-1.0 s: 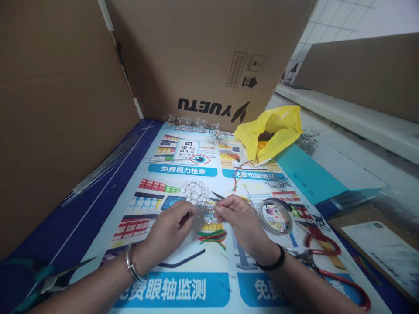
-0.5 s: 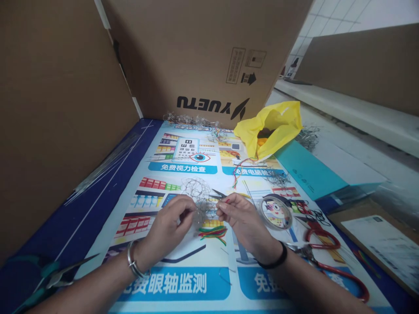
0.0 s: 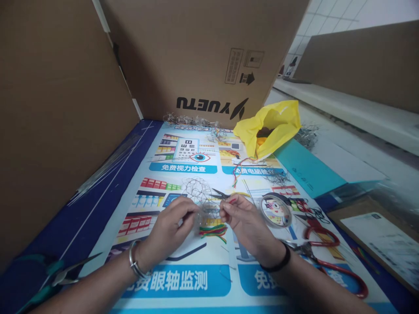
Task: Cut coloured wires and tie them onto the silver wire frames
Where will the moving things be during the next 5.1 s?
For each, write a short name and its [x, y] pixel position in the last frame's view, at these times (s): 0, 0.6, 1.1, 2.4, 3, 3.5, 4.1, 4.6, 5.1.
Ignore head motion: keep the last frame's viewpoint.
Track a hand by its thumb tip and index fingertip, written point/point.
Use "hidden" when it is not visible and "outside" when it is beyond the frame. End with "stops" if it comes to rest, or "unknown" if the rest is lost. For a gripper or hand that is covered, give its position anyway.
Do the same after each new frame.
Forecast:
silver wire frame: [209, 212] [210, 211] [212, 211] [215, 213] [216, 212] [215, 213] [215, 213] [223, 207] [224, 204]
short red wire piece: [230, 202] [234, 200] [239, 205] [242, 209] [245, 210] [242, 210] [240, 209] [238, 196] [224, 194]
left hand: [191, 214]/[200, 212] [191, 210]/[195, 214] [192, 214]/[198, 217] [199, 219]/[200, 222] [201, 220]/[202, 222] [203, 220]/[200, 212] [205, 212]/[201, 210] [216, 201]/[211, 203] [220, 198]/[217, 200]
right hand: [227, 205]/[231, 205] [232, 205]/[236, 205] [236, 208]/[240, 209] [239, 212]/[244, 212] [240, 214]/[246, 213] [238, 215]/[243, 213] [237, 213]/[241, 212] [244, 196]/[246, 196] [235, 189]/[231, 193]

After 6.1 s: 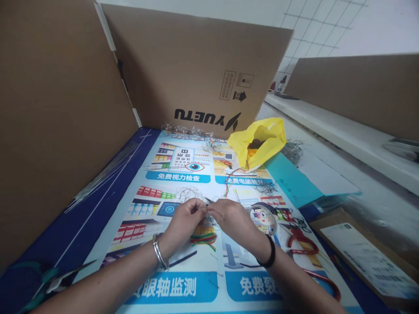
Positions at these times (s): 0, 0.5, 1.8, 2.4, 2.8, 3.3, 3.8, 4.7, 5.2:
silver wire frame: [207, 220] [206, 222] [214, 218] [214, 219] [215, 221] [216, 221] [214, 219] [213, 221] [204, 226]
short red wire piece: [208, 208] [206, 209] [232, 202] [234, 205] [235, 208] [236, 208] [236, 208] [238, 206] [229, 243]
left hand: [209, 209]/[205, 214] [205, 214]/[208, 213] [206, 216]/[201, 223] [207, 217]/[202, 222] [206, 217]/[202, 223] [208, 221]/[204, 221] [209, 226]/[205, 215] [208, 224]/[202, 224] [197, 227]/[191, 229]
right hand: [210, 210]/[211, 218] [210, 212]/[205, 217] [224, 203]/[222, 205] [224, 206]/[223, 210] [226, 210]/[223, 211] [228, 210]/[226, 213] [230, 210]/[227, 212] [233, 208]/[230, 210] [232, 241]/[226, 235]

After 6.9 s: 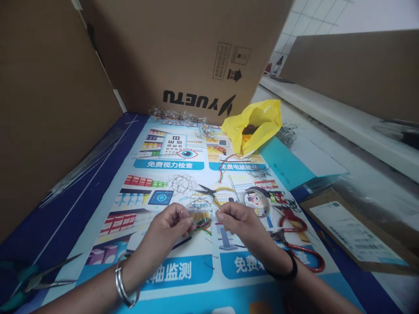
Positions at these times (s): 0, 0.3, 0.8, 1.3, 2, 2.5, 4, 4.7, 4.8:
silver wire frame: [202, 208] [206, 211] [208, 205] [213, 181] [205, 173] [206, 175] [195, 190] stops
left hand: [194, 218]/[188, 221] [197, 223]/[194, 225] [185, 204]/[180, 208] [171, 174]/[172, 177] [167, 179]/[176, 181] [174, 182]/[178, 184] [185, 181]/[190, 185] stops
right hand: [218, 214]/[219, 219] [222, 206]/[223, 215] [231, 198]/[231, 206] [229, 175]/[232, 182] [212, 165]/[214, 170] [214, 167]/[214, 172] [195, 181]/[192, 189] [192, 187]/[191, 189] [194, 187]/[193, 189]

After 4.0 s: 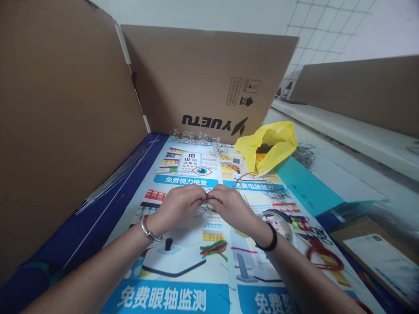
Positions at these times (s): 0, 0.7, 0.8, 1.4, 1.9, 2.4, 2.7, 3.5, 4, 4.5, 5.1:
silver wire frame: [211, 208] [211, 206] [210, 206] [209, 208] [203, 200] [204, 203] [202, 200] [203, 206] [205, 203] [206, 208] [210, 212]
short red wire piece: [244, 250] [244, 250] [244, 250] [244, 250] [243, 248] [228, 240] [200, 204] [200, 200] [202, 198] [203, 197] [207, 192]
left hand: [201, 198]/[205, 202] [200, 199]/[203, 200] [201, 199]/[204, 201] [199, 201]/[203, 203] [195, 197]/[200, 197] [193, 194]/[198, 198] [192, 196]/[197, 200] [193, 196]/[197, 197] [195, 194]/[197, 197] [199, 196]/[202, 197] [203, 197]/[208, 199]
right hand: [211, 199]/[208, 207] [208, 205]/[207, 207] [210, 204]/[209, 207] [211, 201]/[208, 207] [247, 231]/[249, 237] [245, 241]/[240, 243] [216, 208]/[212, 211] [211, 199]/[209, 203] [214, 200]/[213, 206] [211, 196]/[211, 202] [214, 196]/[212, 200]

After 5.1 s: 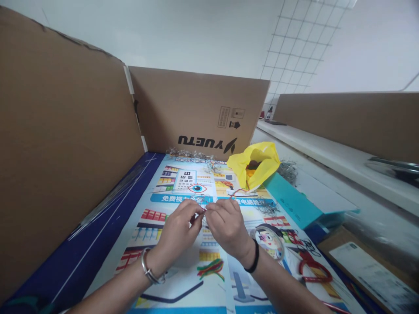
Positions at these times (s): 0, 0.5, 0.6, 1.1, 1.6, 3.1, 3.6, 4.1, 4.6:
silver wire frame: [206, 229] [208, 229] [208, 230] [205, 227] [205, 229] [201, 230] [201, 234] [197, 237] [195, 238]
silver wire frame: hidden hidden hidden [201, 232] [200, 233] [197, 236] [198, 240] [193, 247] [191, 247]
short red wire piece: [204, 210] [203, 215] [203, 216] [204, 212] [201, 214] [196, 216] [197, 221] [197, 222] [202, 219]
left hand: [199, 214]/[204, 216] [202, 216]/[209, 217] [202, 217]/[209, 218] [200, 213]/[208, 213] [202, 215]/[207, 217] [187, 220]/[193, 226] [190, 222]/[192, 228] [194, 221]/[191, 232] [201, 211]/[197, 223]
right hand: [210, 213]/[208, 217] [211, 214]/[203, 209] [211, 215]/[204, 211] [210, 218]/[204, 218] [212, 215]/[206, 218] [205, 219]/[199, 218] [203, 220]/[202, 225] [199, 222]/[201, 225] [205, 222]/[204, 228]

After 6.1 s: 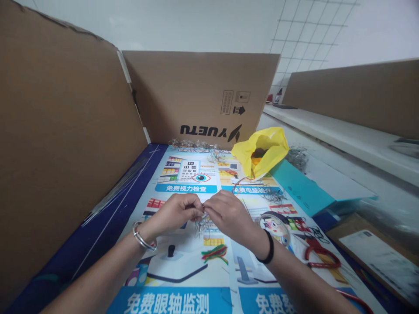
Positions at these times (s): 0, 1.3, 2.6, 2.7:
silver wire frame: [205, 225] [207, 227] [200, 215] [199, 213]
silver wire frame: [200, 229] [200, 236] [195, 222] [194, 220]
left hand: [199, 213]/[200, 216] [200, 207]/[197, 211] [193, 199]/[199, 203] [191, 197]/[199, 199]

